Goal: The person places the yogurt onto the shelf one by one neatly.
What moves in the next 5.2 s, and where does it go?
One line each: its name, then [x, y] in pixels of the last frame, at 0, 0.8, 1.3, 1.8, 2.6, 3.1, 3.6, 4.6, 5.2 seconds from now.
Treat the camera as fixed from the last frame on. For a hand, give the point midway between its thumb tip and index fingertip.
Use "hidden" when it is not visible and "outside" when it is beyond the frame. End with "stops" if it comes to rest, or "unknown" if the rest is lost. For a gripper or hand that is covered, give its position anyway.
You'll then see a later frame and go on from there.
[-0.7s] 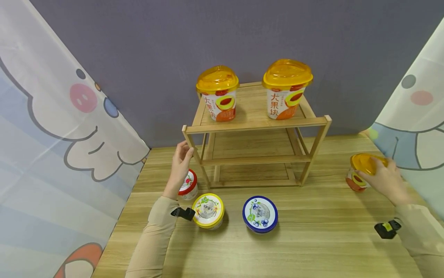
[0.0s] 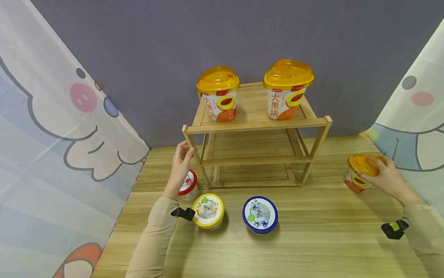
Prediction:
peach yogurt cup with orange lid: [360, 172] [360, 172] [361, 172] [362, 172] [362, 172] [362, 168] [360, 163] [352, 162] [336, 165]
right hand: [371, 167] [373, 166] [375, 169] [375, 170] [376, 170] [375, 165] [373, 159] [364, 160] [343, 165]

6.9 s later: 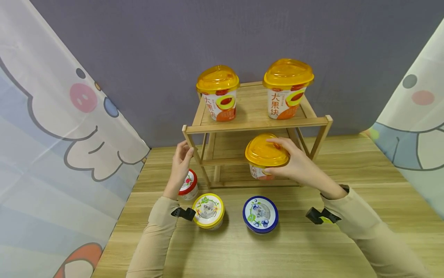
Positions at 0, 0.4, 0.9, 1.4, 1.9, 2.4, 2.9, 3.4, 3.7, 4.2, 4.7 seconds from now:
peach yogurt cup with orange lid: [265, 157] [251, 155] [240, 154] [234, 152] [231, 148] [228, 145] stops
right hand: [267, 156] [252, 153] [239, 149] [234, 147] [229, 143] [228, 135] [227, 134] [226, 133] [225, 133] [225, 134] [229, 134]

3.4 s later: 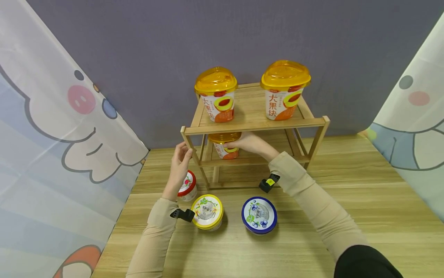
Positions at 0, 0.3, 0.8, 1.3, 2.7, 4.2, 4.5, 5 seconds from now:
right hand: [225, 134] [224, 134] [224, 135] [227, 135] [252, 153] [255, 214] [256, 219] [258, 221]

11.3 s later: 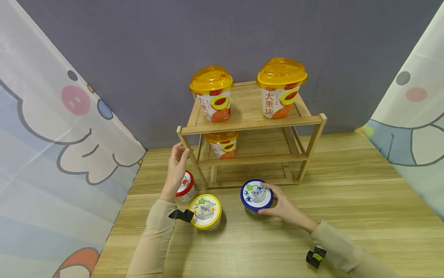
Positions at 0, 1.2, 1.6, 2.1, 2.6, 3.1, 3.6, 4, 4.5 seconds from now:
white yogurt tub with blue-rimmed lid: [257, 197] [256, 197] [257, 196] [259, 190] [264, 175] [268, 161] [272, 151] [274, 144] [275, 141]
right hand: [260, 202] [258, 205] [259, 203] [262, 196] [268, 180] [273, 163] [276, 152] [279, 142] [281, 132]

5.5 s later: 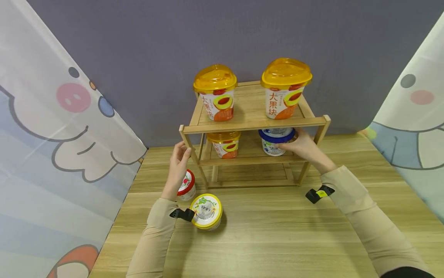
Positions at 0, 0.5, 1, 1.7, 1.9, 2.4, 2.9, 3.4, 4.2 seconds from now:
right hand: [283, 131] [283, 131] [283, 131] [292, 134] [292, 140] [300, 149] [324, 147] [334, 140] [322, 134]

